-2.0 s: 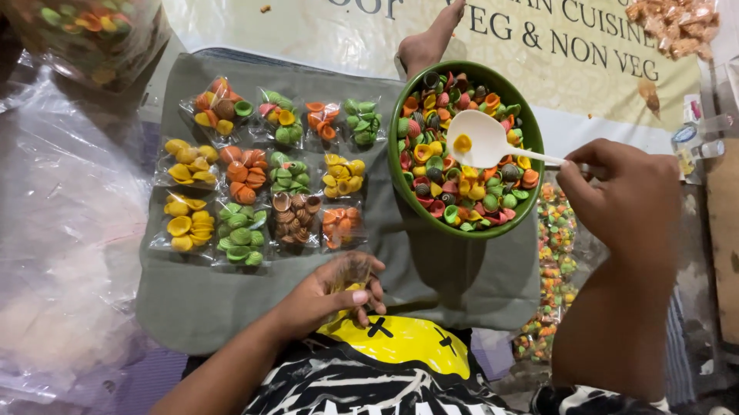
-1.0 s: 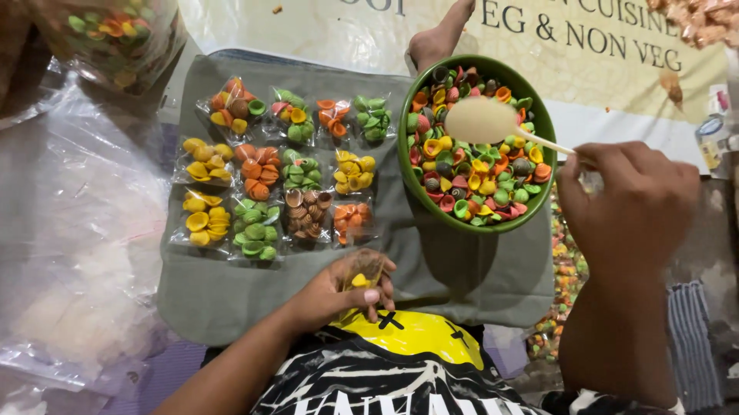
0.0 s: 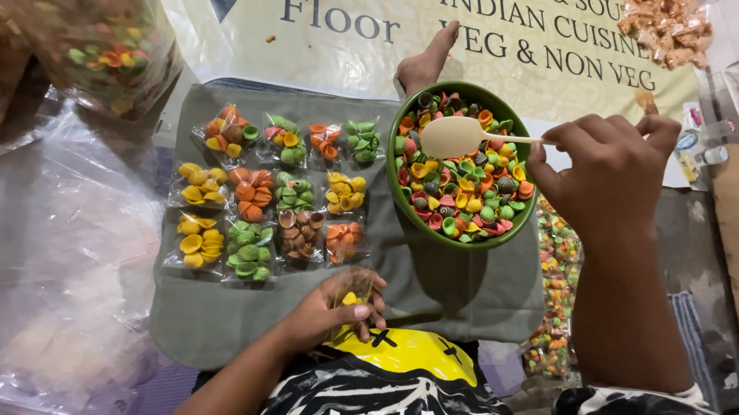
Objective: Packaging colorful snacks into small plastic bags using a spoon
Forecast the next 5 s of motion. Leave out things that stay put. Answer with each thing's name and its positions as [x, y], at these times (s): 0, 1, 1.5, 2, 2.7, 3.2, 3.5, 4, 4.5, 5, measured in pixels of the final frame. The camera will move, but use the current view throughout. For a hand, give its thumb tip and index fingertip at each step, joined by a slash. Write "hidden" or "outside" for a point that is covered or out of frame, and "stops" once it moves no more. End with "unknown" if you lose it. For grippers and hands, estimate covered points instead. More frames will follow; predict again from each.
white plastic spoon: [476, 136] [490, 155] [479, 154] [472, 163] [425, 205] [490, 187] [533, 187] [517, 191] [494, 203] [479, 209]
small clear bag of yellow snacks: [351, 295] [351, 296] [350, 297] [350, 296] [348, 294] [351, 293] [346, 305] [349, 301] [348, 301] [346, 312]
left hand: [369, 309]/[382, 288] [367, 310]/[382, 287] [367, 309]/[382, 290] [366, 310]/[381, 288] [367, 313]/[382, 285] [365, 318]/[381, 285] [366, 322]/[382, 289] [370, 317]/[370, 308] [364, 306]/[367, 303] [362, 300]/[372, 294]
right hand: [542, 136]/[550, 148] [555, 160]/[564, 176] [534, 155]/[548, 157] [528, 169]/[528, 176] [482, 192]/[488, 190] [566, 195]/[568, 193] [600, 211]/[602, 204] [575, 208]/[582, 208] [549, 218]/[558, 220] [539, 227]/[547, 230]

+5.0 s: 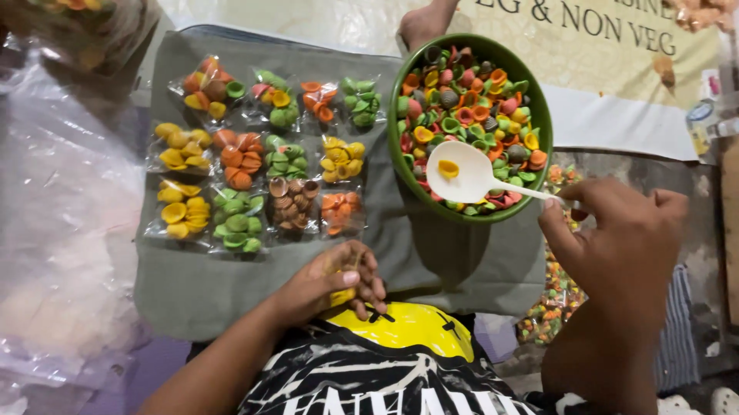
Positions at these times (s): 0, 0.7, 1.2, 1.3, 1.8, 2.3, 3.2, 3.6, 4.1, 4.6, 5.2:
white plastic spoon: [487, 181] [476, 181] [540, 152] [535, 147] [519, 157] [523, 155] [460, 185] [589, 130] [578, 127] [574, 139] [555, 138]
small clear bag of yellow snacks: [343, 288] [344, 270] [349, 273] [349, 274] [346, 274] stops
right hand: [551, 203]/[560, 205] [549, 204]/[550, 208] [596, 183]/[604, 182] [594, 173]/[601, 176] [578, 177]/[583, 180] [586, 179]/[591, 183] [528, 199]/[535, 203] [644, 156]/[652, 157] [640, 152]/[646, 152] [642, 147]/[647, 158] [614, 149]/[618, 159]

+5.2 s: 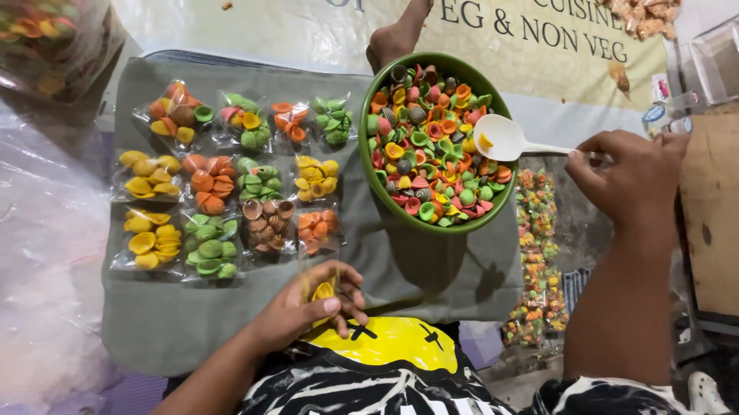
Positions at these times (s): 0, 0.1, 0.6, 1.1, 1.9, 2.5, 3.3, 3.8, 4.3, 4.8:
white plastic spoon: [522, 144] [518, 148] [421, 204] [413, 203] [522, 137] [513, 135] [509, 150] [383, 210] [475, 144] [438, 130]
right hand: [576, 152]/[580, 161] [577, 157]/[580, 164] [489, 187]/[495, 199] [483, 199]/[492, 201] [575, 149]/[582, 156] [570, 141]/[573, 151] [569, 161]/[576, 161] [446, 194]/[451, 197] [539, 169]/[542, 162] [498, 137]/[504, 146]

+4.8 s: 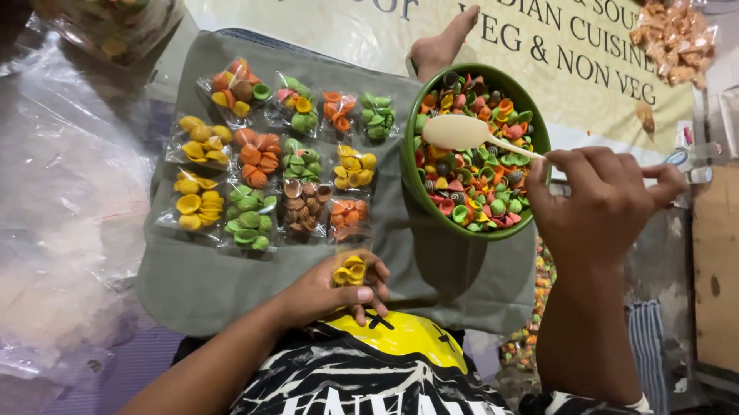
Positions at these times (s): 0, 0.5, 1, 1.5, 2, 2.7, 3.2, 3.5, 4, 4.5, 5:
white plastic spoon: [483, 138] [480, 148] [492, 150] [480, 138] [476, 156] [476, 160] [475, 163] [489, 151] [467, 167] [477, 173] [400, 220]
right hand: [541, 152]/[545, 161] [533, 150]/[544, 155] [548, 153]/[560, 161] [549, 145]/[548, 159] [536, 165]/[542, 179] [541, 169]/[544, 182] [523, 176]/[528, 178] [549, 162]/[552, 170] [520, 178]/[525, 180] [534, 186]/[543, 193] [464, 223]/[471, 232]

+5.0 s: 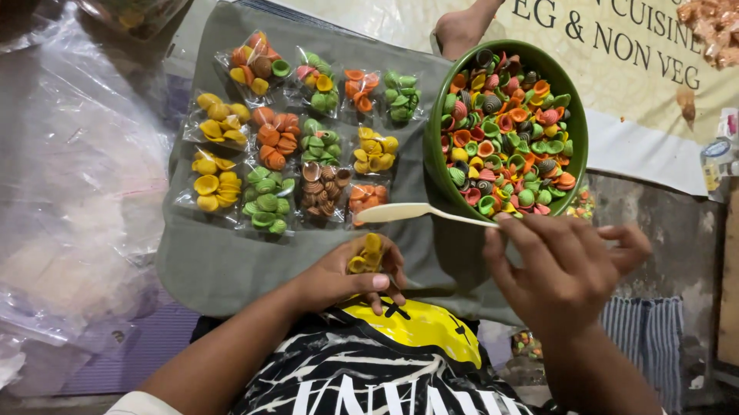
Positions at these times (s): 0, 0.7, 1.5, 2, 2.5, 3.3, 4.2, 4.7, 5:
white plastic spoon: [425, 211] [532, 155] [528, 168] [529, 141] [505, 149] [433, 200] [515, 178] [527, 183] [527, 183]
small clear bag of yellow snacks: [366, 258] [365, 257] [365, 257] [363, 256] [363, 256] [366, 260] [350, 267] [399, 312] [398, 289]
left hand: [387, 281]/[397, 265] [391, 287]/[395, 264] [391, 286]/[397, 263] [389, 286]/[396, 263] [388, 287]/[397, 263] [382, 290]/[400, 264] [364, 293]/[396, 256] [400, 337]/[428, 269] [388, 301]/[386, 269]
right hand: [494, 218]/[502, 228] [605, 170]/[603, 182] [599, 172]/[604, 186] [589, 146]/[598, 162] [564, 156]/[572, 161] [498, 200]/[513, 202] [545, 216]/[569, 207] [391, 336]/[385, 303] [391, 308]/[394, 289]

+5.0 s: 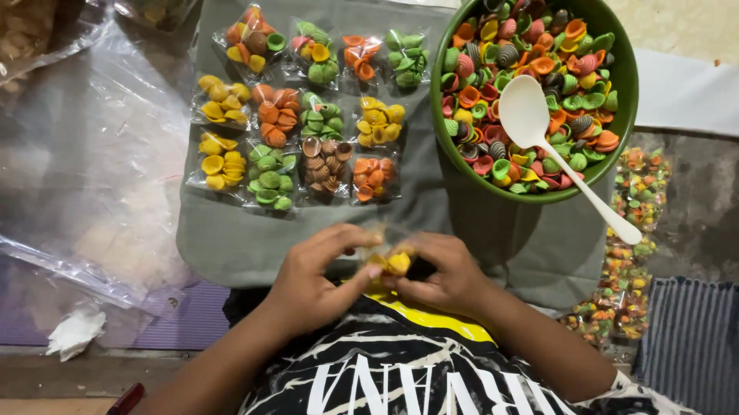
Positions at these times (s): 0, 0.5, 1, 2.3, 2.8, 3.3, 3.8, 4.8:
white plastic spoon: [543, 141] [543, 141] [543, 141] [543, 141] [543, 141] [543, 141] [540, 147] [557, 147]
small clear bag of yellow snacks: [390, 262] [392, 267] [398, 278] [380, 286] [220, 227] [214, 220] [212, 220] [213, 229]
grey cloth-covered tray: [390, 150] [390, 150] [390, 150] [390, 150] [390, 150] [390, 150] [404, 162] [415, 165]
left hand: [380, 273]/[379, 241] [385, 248]/[393, 238] [395, 249]/[406, 238] [358, 297]/[365, 284] [197, 227]/[205, 222] [190, 215]/[156, 185] [166, 192]/[190, 218] [176, 215]/[200, 219]
right hand: [389, 281]/[393, 262] [404, 258]/[391, 243] [410, 249]/[398, 250] [404, 283]/[398, 277] [425, 276]/[412, 246] [533, 246]/[535, 257] [600, 207]/[588, 218] [619, 220]/[611, 242]

